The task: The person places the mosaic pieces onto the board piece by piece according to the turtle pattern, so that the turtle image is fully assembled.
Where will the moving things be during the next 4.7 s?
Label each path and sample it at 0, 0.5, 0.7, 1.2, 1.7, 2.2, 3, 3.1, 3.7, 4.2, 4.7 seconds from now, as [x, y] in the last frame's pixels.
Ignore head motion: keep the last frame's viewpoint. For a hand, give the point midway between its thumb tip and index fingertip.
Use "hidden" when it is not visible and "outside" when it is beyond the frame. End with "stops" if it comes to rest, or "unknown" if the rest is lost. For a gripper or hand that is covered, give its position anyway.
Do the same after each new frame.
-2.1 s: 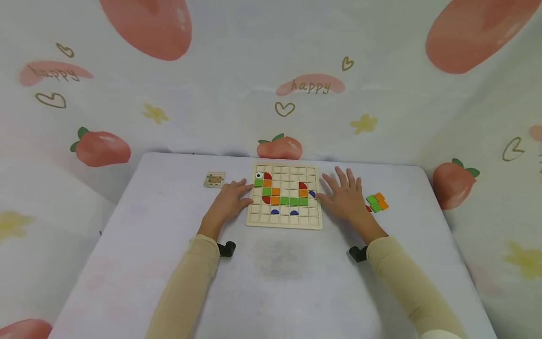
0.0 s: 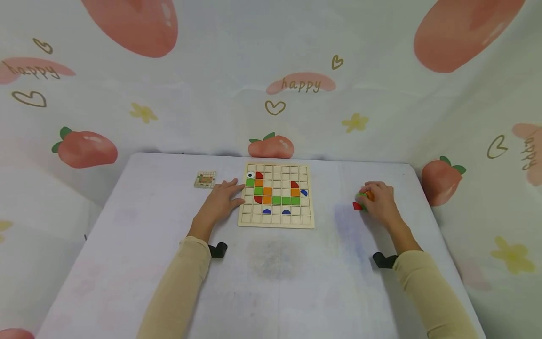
green square tile: [362, 195] [353, 187] [343, 185] [320, 181] [294, 187] [286, 191] stops
right hand: [360, 196] [349, 186] [341, 185] [318, 182] [291, 189] [284, 192] [289, 186] [293, 186] [326, 183] [357, 185] [366, 194]

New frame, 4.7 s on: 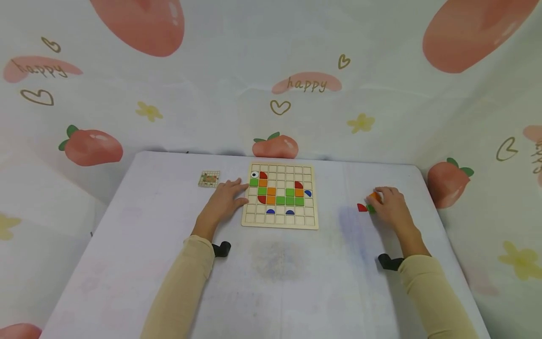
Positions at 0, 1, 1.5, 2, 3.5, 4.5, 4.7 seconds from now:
orange square tile: [375, 196] [368, 190] [344, 178] [316, 179] [290, 184] stops
right hand: [371, 195] [368, 190] [343, 178] [311, 180] [286, 184] [307, 182] [316, 183]

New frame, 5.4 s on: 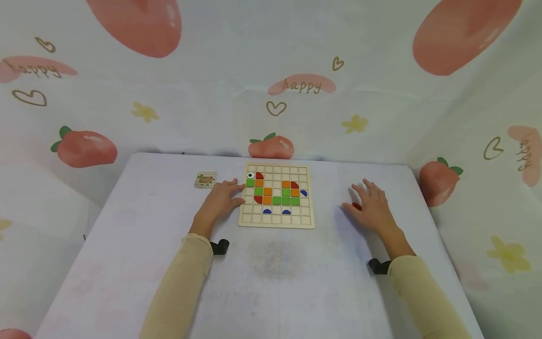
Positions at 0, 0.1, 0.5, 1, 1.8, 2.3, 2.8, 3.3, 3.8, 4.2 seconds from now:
red quarter-circle tile: [357, 206] [357, 206] [357, 206] [354, 202] [331, 188] [314, 181] [299, 177] [283, 175] [272, 178] [269, 181]
right hand: [348, 196] [351, 198] [355, 206] [352, 204] [328, 190] [309, 182] [294, 178] [280, 175] [266, 180] [265, 182]

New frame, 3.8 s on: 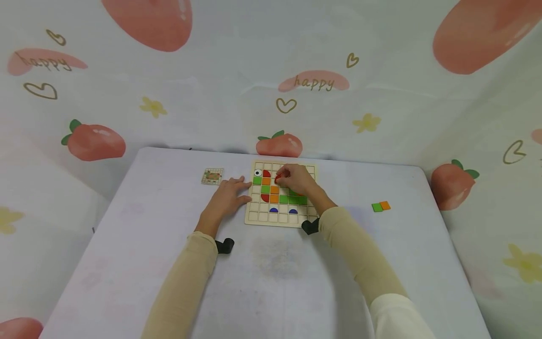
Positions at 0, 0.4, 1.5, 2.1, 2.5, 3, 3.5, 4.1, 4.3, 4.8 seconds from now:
green square tile: [377, 207] [377, 207] [377, 207] [377, 207] [377, 207] [377, 207] [377, 206] [361, 193] [348, 186] [319, 178]
right hand: [274, 178] [272, 181] [301, 179] [338, 183] [364, 192] [377, 202] [379, 207] [363, 196] [350, 188] [319, 179]

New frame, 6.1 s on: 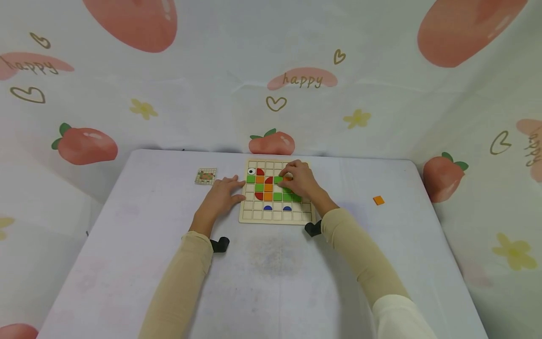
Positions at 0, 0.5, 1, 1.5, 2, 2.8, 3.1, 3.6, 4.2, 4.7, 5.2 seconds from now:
orange square tile: [379, 200] [379, 200] [379, 200] [379, 200] [379, 200] [379, 200] [379, 200] [379, 201] [380, 195] [363, 183] [336, 178]
right hand: [276, 181] [276, 176] [284, 175] [303, 179] [325, 180] [366, 189] [373, 197] [376, 201] [377, 195] [361, 185] [333, 180]

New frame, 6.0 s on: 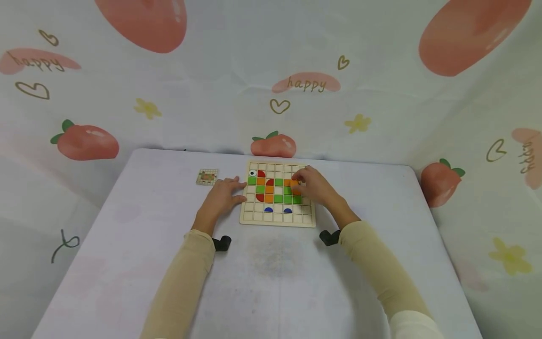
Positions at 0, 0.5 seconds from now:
orange square tile: [295, 184] [280, 187]
right hand: [290, 185] [275, 190]

